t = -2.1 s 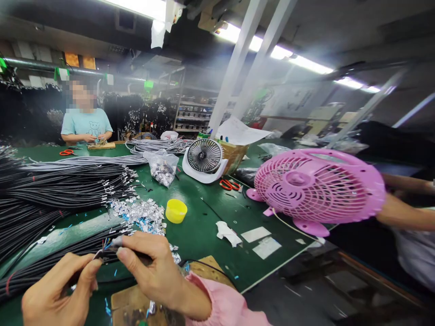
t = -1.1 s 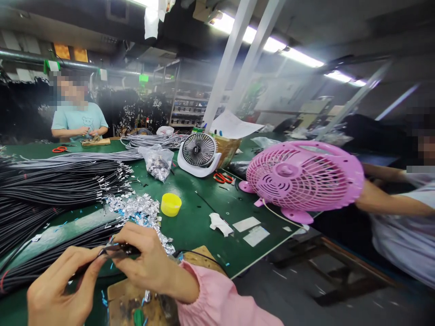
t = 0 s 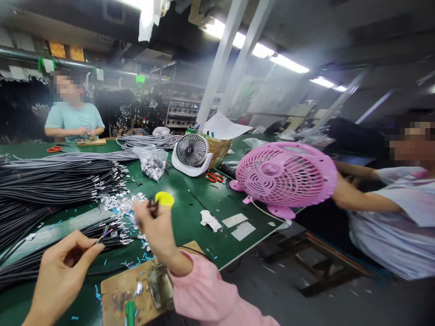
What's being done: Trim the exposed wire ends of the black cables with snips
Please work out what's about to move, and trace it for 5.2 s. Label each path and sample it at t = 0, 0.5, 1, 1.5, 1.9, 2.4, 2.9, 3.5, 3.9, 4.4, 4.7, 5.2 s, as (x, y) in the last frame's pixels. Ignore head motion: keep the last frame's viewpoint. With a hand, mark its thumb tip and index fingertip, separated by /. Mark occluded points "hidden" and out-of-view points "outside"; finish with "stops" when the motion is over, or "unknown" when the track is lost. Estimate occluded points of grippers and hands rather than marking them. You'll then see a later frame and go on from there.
small dark snips: (153, 208) (126, 236) (132, 220) (129, 238) (126, 256) (127, 234) (125, 237) (127, 239) (122, 250) (137, 227) (144, 201) (139, 208)
black cable with exposed wires: (97, 243) (96, 244) (99, 247) (98, 242) (94, 241) (96, 240) (97, 241) (98, 242) (98, 243) (93, 247) (98, 253) hidden
left hand: (106, 243)/(91, 257) (102, 249)/(92, 260) (104, 249)/(100, 257) (99, 244)/(99, 252) (101, 240)/(95, 251) (107, 242)/(94, 255) (106, 244)/(97, 252) (109, 244)/(98, 253) (106, 244)/(98, 255) (97, 234)/(96, 257) (114, 245)/(113, 249) (109, 228)/(113, 231)
right hand: (132, 198)/(141, 217) (107, 237)/(110, 246) (107, 237)/(107, 241) (102, 243)/(107, 249) (100, 247)/(103, 247) (106, 243)/(112, 248) (104, 246)/(113, 252) (107, 246)/(106, 248) (101, 255)/(107, 255) (111, 227)/(115, 237) (131, 194)/(125, 214) (126, 200)/(130, 221)

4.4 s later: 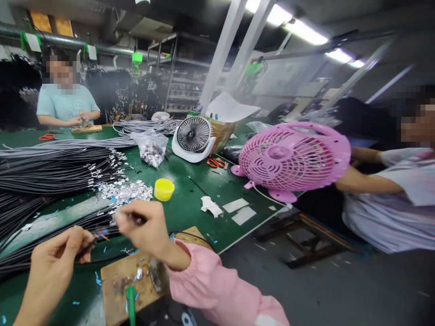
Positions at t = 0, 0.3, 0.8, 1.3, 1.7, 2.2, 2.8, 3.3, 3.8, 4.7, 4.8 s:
small dark snips: (136, 218) (143, 191) (137, 199) (131, 205) (127, 211) (129, 227) (119, 242) (120, 242) (125, 236) (123, 230) (123, 230)
black cable with exposed wires: hidden hidden hidden hidden (96, 216) (95, 227) (96, 231) (93, 228) (89, 228) stops
left hand: (93, 228)/(95, 248) (113, 236)/(112, 239) (107, 219)/(112, 222) (94, 224)/(97, 231) (90, 216)/(95, 215) (87, 233)/(95, 224) (93, 229)/(103, 234) (102, 226)/(100, 236) (90, 225)/(87, 243) (94, 229)/(94, 233) (94, 229)/(94, 233)
right hand: (108, 219)/(113, 229) (129, 185)/(123, 205) (123, 191)/(128, 213) (116, 199)/(129, 218) (109, 207)/(109, 215) (107, 222)/(103, 234) (107, 225)/(106, 235) (102, 229)/(100, 240) (100, 236)/(92, 230) (95, 231)/(99, 241) (96, 232)/(98, 241)

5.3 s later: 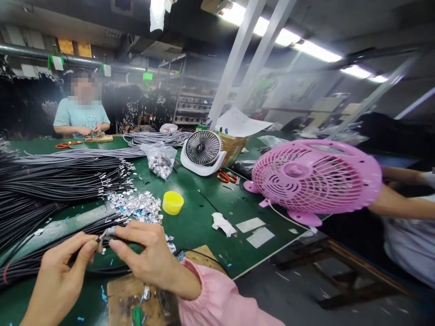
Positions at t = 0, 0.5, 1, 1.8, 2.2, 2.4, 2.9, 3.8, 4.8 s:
small dark snips: (133, 244) (133, 239) (111, 293) (126, 270) (139, 245) (135, 234) (137, 244) (136, 214) (131, 241)
black cable with exposed wires: (97, 240) (103, 248) (107, 255) (107, 252) (104, 251) (103, 253) (105, 252) (99, 248) (106, 243)
right hand: (108, 242)/(109, 255) (110, 241)/(109, 236) (114, 269)/(118, 281) (117, 250)/(119, 258) (113, 244)/(119, 257) (110, 244)/(131, 251) (105, 250)/(109, 251) (115, 221)/(128, 227) (113, 236)/(109, 240)

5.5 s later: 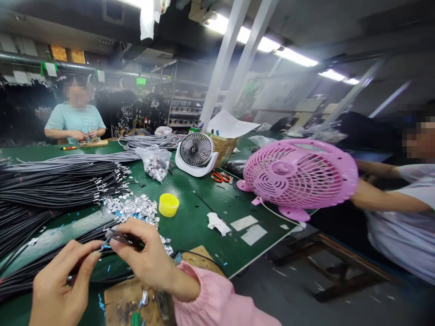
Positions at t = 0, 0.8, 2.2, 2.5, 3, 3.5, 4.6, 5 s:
small dark snips: (130, 240) (133, 244) (130, 252) (126, 255) (127, 245) (130, 250) (132, 247) (132, 251)
black cable with exposed wires: (99, 248) (103, 254) (101, 255) (99, 251) (90, 256) (92, 255) (94, 251) (92, 250)
left hand: (101, 250)/(104, 246) (97, 259)/(107, 250) (107, 260)/(107, 251) (104, 256)/(102, 249) (92, 258)/(93, 250) (95, 256)/(94, 254) (88, 261)/(90, 253) (91, 247)/(91, 270)
right hand: (107, 240)/(106, 243) (117, 248)/(116, 253) (109, 254)/(107, 249) (105, 264)/(111, 260) (105, 246)/(102, 252) (104, 251)/(104, 264) (108, 243)/(106, 256) (110, 246)/(107, 254)

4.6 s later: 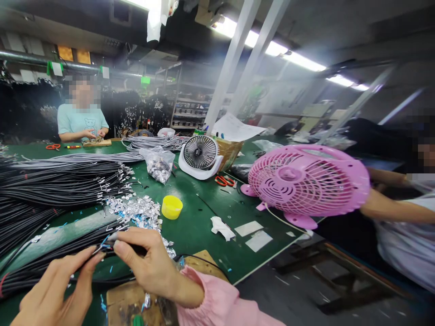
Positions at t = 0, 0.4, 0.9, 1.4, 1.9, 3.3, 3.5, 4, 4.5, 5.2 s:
small dark snips: (135, 248) (135, 252) (129, 249) (154, 216) (133, 247) (132, 249) (134, 252) (134, 252) (135, 251) (136, 248)
black cable with exposed wires: (97, 251) (95, 250) (106, 254) (101, 254) (97, 254) (93, 255) (93, 257) (96, 256) stops
left hand: (91, 261)/(94, 253) (95, 246)/(94, 269) (109, 256)/(109, 258) unknown
right hand: (112, 243)/(109, 256) (114, 247)/(110, 254) (99, 253)/(113, 259) (125, 215)/(131, 222) (109, 245)/(110, 251) (110, 252)/(100, 250) (108, 252)/(105, 267) (111, 253)/(126, 270) (114, 249)/(107, 251) (108, 250)/(114, 265)

